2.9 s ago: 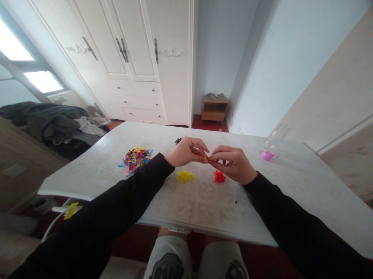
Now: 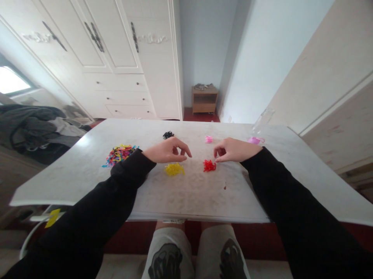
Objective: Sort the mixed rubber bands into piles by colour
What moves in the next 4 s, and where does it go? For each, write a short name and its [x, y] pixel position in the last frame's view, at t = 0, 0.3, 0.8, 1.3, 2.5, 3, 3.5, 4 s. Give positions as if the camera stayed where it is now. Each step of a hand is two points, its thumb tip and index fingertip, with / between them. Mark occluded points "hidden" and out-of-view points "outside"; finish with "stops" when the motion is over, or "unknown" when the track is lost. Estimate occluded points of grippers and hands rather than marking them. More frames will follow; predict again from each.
black rubber band: hidden hidden hidden hidden hidden hidden [149, 143] [198, 137]
yellow rubber band: hidden hidden hidden hidden hidden [109, 148] [150, 144] [200, 137]
left hand: [188, 160]/[191, 159] [188, 160]/[191, 160] [188, 160]/[192, 161] [180, 137]/[179, 140] [116, 145]/[113, 146] [113, 146]/[109, 144] [152, 143]/[147, 139] [202, 135]/[198, 133]
right hand: [216, 162]/[217, 161] [216, 164]/[219, 165] [214, 157]/[216, 160] [210, 152]/[212, 155] [210, 152]/[212, 155] [210, 153]/[214, 156] [210, 152]/[212, 154] [203, 142]/[204, 141]

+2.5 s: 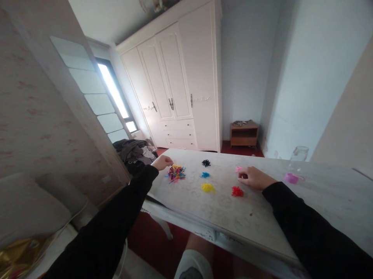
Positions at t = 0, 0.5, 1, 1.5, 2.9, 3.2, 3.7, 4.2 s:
black rubber band: hidden hidden [194, 165] [227, 164] [224, 168] [207, 158] [208, 161] hidden
yellow rubber band: hidden [171, 165] [194, 165] [229, 165] [228, 166] [227, 167] [226, 171] hidden
left hand: [174, 164]/[172, 165] [173, 165]/[171, 163] [195, 165]/[193, 162] [230, 163]/[228, 162] [224, 168]/[223, 165] [206, 158]/[206, 156] [207, 160]/[208, 159] [207, 158]/[209, 158]
right hand: [239, 179]/[241, 183] [239, 181]/[243, 184] [238, 179]/[241, 182] [231, 168]/[232, 169] [230, 167]/[230, 168] [230, 170]/[229, 170] [228, 172]/[227, 174] [223, 181]/[220, 183]

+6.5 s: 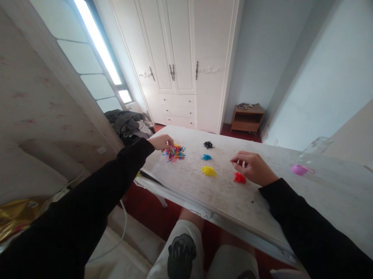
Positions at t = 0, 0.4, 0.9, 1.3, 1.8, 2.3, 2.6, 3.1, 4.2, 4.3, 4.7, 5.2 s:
yellow rubber band: hidden hidden hidden [172, 146] [183, 141] [230, 143] [237, 149] [226, 144] [234, 154] [234, 154] [233, 154] [230, 153]
pink rubber band: hidden hidden hidden hidden [183, 143] [229, 149] [236, 152] [247, 150] hidden hidden hidden hidden
left hand: [172, 150]/[173, 150] [172, 146]/[171, 146] [172, 148]/[172, 148] [171, 146]/[171, 146] [183, 145]/[180, 142] [229, 149]/[225, 145] [237, 152]/[233, 149] [228, 144]/[223, 142] [233, 154]/[232, 156] [233, 154]/[232, 156] [232, 154]/[230, 156] [223, 147]/[224, 150]
right hand: [234, 164]/[232, 166] [234, 164]/[231, 167] [233, 165]/[231, 167] [233, 165]/[230, 168] [233, 166]/[230, 168] [233, 156]/[234, 153] [237, 153]/[235, 154] [249, 150]/[249, 150] [233, 155]/[234, 156] [232, 156]/[234, 156] [236, 153]/[237, 157] [235, 158]/[238, 163]

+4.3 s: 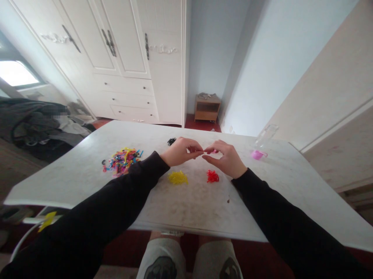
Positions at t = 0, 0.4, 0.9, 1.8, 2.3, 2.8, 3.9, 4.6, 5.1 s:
yellow rubber band: [205, 153] [204, 152] [200, 152] [188, 177] hidden hidden hidden hidden hidden
left hand: [204, 153]/[202, 155] [202, 153]/[201, 154] [192, 145]/[192, 148] [197, 148]/[196, 151] [193, 147]/[194, 150] [170, 131]/[167, 131] [129, 148]/[130, 149] [139, 150]/[141, 150] [142, 151]/[144, 151]
right hand: [203, 156]/[205, 155] [207, 151]/[209, 155] [207, 157]/[210, 163] [189, 177]/[191, 181] [195, 169]/[195, 172] [204, 161]/[204, 165] [204, 163]/[203, 167] stops

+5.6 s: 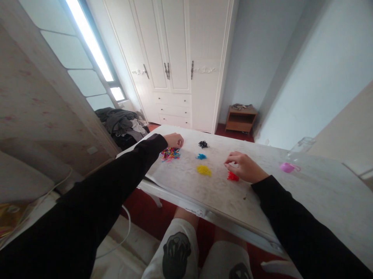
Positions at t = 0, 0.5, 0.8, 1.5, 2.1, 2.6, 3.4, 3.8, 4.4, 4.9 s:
blue rubber band: hidden [180, 145] [196, 144] [227, 150] [227, 152] [226, 151] [226, 152] [225, 152] [221, 147] [212, 145]
left hand: [179, 147]/[180, 149] [178, 142]/[178, 143] [191, 143]/[191, 145] [224, 147]/[224, 149] [223, 150]/[222, 152] [224, 151]/[225, 151] [224, 151]/[223, 152] [221, 149]/[221, 152] [212, 141]/[213, 143] [208, 143]/[208, 145]
right hand: [226, 164]/[224, 167] [226, 165]/[224, 167] [227, 163]/[226, 166] [229, 153]/[230, 153] [229, 154]/[228, 156] [229, 153]/[229, 156] [229, 154]/[229, 157] [229, 154]/[229, 158] stops

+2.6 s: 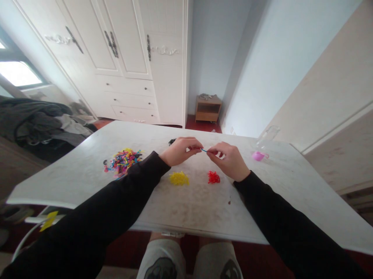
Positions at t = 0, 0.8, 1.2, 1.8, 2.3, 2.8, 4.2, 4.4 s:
blue rubber band: [204, 150] [203, 151] [202, 152] [197, 146] [185, 144] [175, 158] hidden hidden
red rubber band: [207, 152] [207, 152] [206, 154] [206, 154] [208, 154] [207, 155] [201, 158] [201, 157]
left hand: [201, 151]/[202, 151] [201, 151]/[200, 152] [198, 149]/[198, 153] [185, 140]/[187, 143] [181, 143]/[181, 145] [173, 153]/[175, 154] [202, 158]/[199, 160] [201, 157]/[198, 159]
right hand: [208, 153]/[207, 156] [208, 154]/[207, 157] [207, 154]/[208, 159] [209, 155]/[210, 161] [210, 155]/[210, 160] [209, 157]/[209, 161] [201, 160]/[202, 163] [203, 159]/[203, 163]

